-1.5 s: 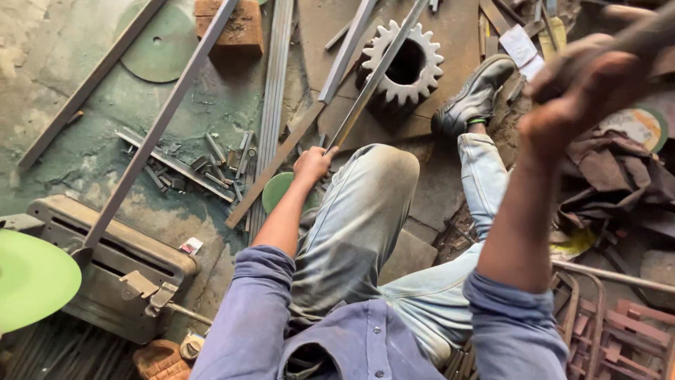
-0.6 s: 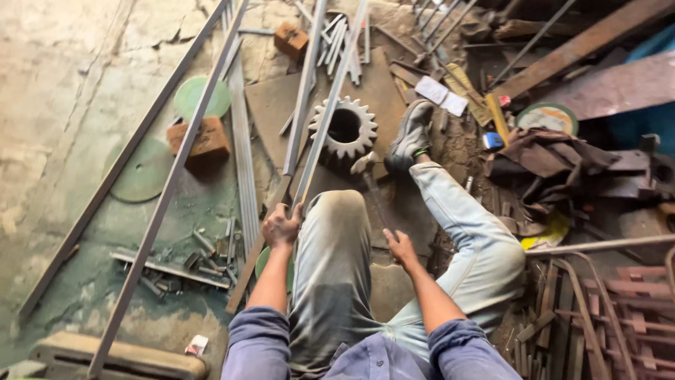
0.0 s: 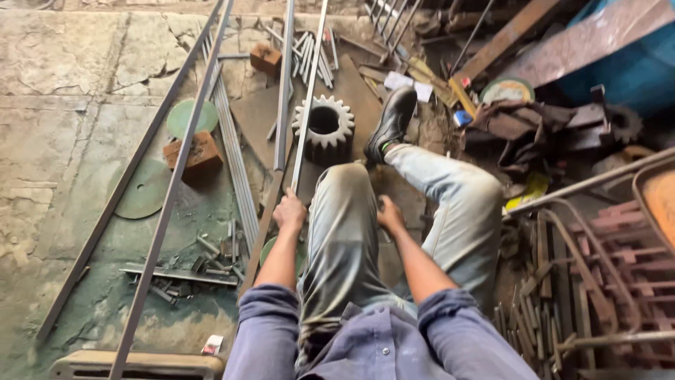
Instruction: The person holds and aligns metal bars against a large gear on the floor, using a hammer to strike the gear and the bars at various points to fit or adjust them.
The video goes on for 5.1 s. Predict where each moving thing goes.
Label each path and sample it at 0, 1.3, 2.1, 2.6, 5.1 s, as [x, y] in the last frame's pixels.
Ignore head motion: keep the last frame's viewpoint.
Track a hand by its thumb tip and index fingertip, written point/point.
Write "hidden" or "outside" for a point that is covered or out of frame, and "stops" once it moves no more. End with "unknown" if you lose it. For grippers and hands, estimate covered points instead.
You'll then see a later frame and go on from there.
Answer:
long steel angle bar: [312, 80] [304, 122] [306, 151] [304, 167] [226, 184]
hammer with wooden handle: [377, 190] [370, 188] [391, 181] stops
left hand: [297, 202]/[287, 189] [294, 206]/[282, 201] [276, 244]/[272, 243] [318, 349]/[298, 337] [55, 317]/[47, 334]
right hand: [373, 207]/[378, 193] [366, 189]/[362, 191] [335, 122]/[329, 126] [300, 152]/[302, 157] [275, 64]/[299, 83]

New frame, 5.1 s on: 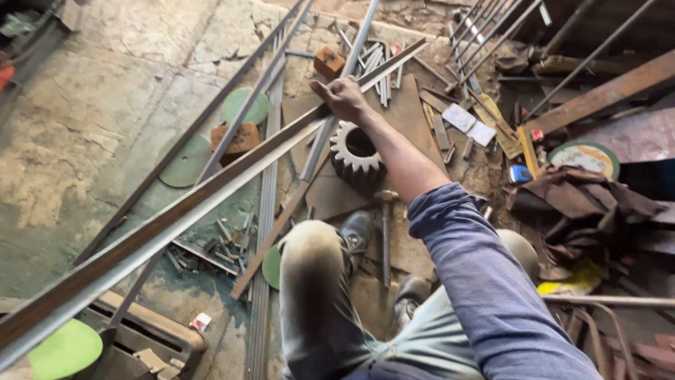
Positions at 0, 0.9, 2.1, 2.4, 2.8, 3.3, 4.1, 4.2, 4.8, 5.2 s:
long steel angle bar: [227, 185] [299, 155] [367, 101] [375, 90] [371, 92] [366, 100] [364, 88] [373, 80] [404, 43] [402, 52]
hammer with wooden handle: [386, 230] [386, 230] [386, 230] [389, 214] [386, 209] [380, 200] [367, 159] [361, 160] [356, 163] [353, 165]
left hand: [45, 259]/[35, 271] [239, 229]/[229, 206] [298, 243]/[290, 233] [320, 221]/[311, 200] [306, 243]/[297, 218] [314, 227]/[299, 238] [333, 179]/[337, 194] [358, 142]/[377, 152] [401, 71]/[438, 77] [400, 67]/[428, 93]
right hand: [314, 84]/[334, 105] [304, 145]/[289, 152] [379, 192]/[377, 191] [375, 248]/[383, 233] [379, 254]/[381, 241] [385, 236]/[384, 221] [375, 185]/[379, 186] [376, 187]/[379, 186] [383, 210]/[390, 203] [380, 206]/[386, 200]

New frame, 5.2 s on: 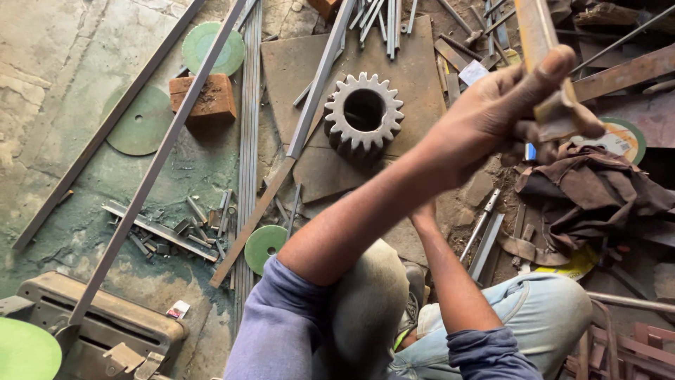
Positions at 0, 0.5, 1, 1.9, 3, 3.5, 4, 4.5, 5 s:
long steel angle bar: [536, 30] [372, 70] [362, 81] [369, 79] [399, 28] [399, 27] [403, 23] [409, 16] [418, 2]
hammer with wooden handle: [403, 179] [400, 181] [396, 181] [391, 198] [391, 208] [391, 209] [391, 211] [410, 180] [382, 168]
left hand: [534, 65]/[554, 103] [340, 163]/[331, 175] [330, 176]/[320, 191] [338, 156]/[330, 171] [335, 158]/[326, 176] [336, 158]/[328, 176] [337, 160]/[327, 177] stops
right hand: [397, 183]/[404, 174] [399, 167]/[400, 168] [400, 174]/[399, 174] [397, 196]/[390, 198] [397, 202]/[382, 209] [395, 202]/[377, 213] [389, 205]/[386, 212] [406, 200]/[407, 189] [389, 196]/[397, 175]

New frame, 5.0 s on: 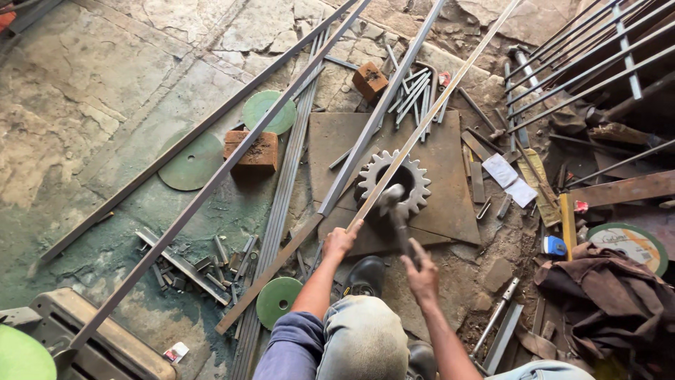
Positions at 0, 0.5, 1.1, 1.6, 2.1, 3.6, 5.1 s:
right hand: [406, 260]/[414, 241] [400, 260]/[408, 237] [398, 257]/[405, 238] [401, 255]/[407, 238] [399, 257]/[406, 240] [397, 256]/[405, 241] [391, 255]/[395, 260]

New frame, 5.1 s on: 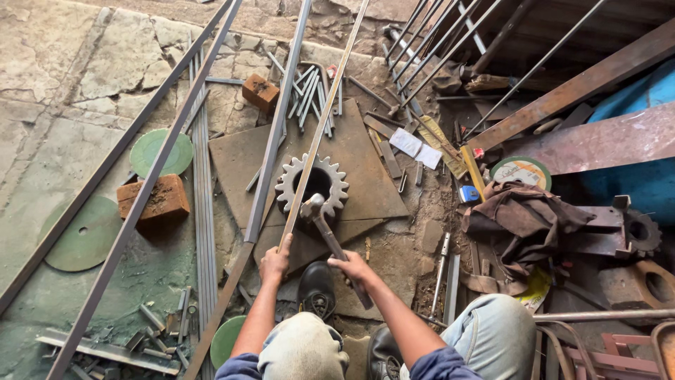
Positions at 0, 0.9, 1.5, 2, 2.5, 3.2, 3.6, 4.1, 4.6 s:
long steel angle bar: [329, 103] [330, 104] [311, 156] [309, 156] [326, 130] [325, 133] [326, 137] [331, 132] [334, 124]
hammer with wooden handle: [332, 243] [426, 221] [350, 183] [411, 117] [426, 174] [414, 203] [412, 215] [398, 225] [388, 232]
left hand: [289, 234]/[285, 253] [291, 237]/[281, 256] [290, 239]/[282, 260] [278, 261]/[265, 277] [276, 283]/[261, 296] [269, 281]/[254, 290] [271, 278]/[254, 275] [265, 281]/[253, 258] [256, 274]/[251, 259]
right hand: [331, 259]/[336, 261] [378, 237]/[377, 243] [340, 203]/[347, 202] [368, 136]/[373, 146] [364, 187]/[370, 199] [377, 228]/[381, 235] [384, 239]/[388, 244] [379, 250]/[386, 261] [374, 255]/[378, 261]

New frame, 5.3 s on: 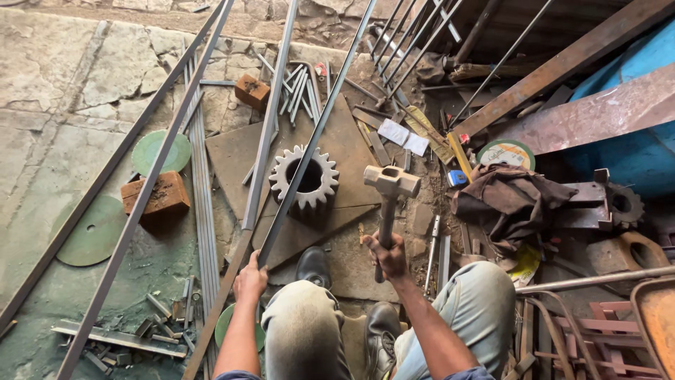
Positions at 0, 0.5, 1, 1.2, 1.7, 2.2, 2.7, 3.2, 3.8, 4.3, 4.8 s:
long steel angle bar: [325, 114] [323, 117] [320, 119] [320, 121] [326, 114] [326, 118] [323, 121] [324, 119] [312, 151] [301, 177] [292, 183]
hammer with wooden handle: [387, 214] [395, 213] [382, 214] [367, 214] [359, 238] [356, 243] [357, 238] [355, 235] [428, 200] [315, 168] [348, 163]
left hand: [266, 268]/[256, 250] [266, 266]/[257, 250] [266, 267]/[256, 250] [267, 267]/[257, 251] [269, 265]/[259, 247] [269, 265]/[259, 247] [269, 268]/[258, 257] [269, 269]/[258, 260] [268, 272]/[257, 262] [268, 275]/[258, 269] [267, 289]/[262, 299]
right hand: [366, 239]/[372, 247] [393, 239]/[376, 243] [386, 238]/[370, 243] [380, 235]/[366, 243] [373, 241]/[366, 261] [373, 245]/[365, 265] [375, 245]/[365, 264] [371, 247]/[363, 262] [414, 226]/[387, 214] [318, 186]/[324, 184] [337, 183]/[333, 184]

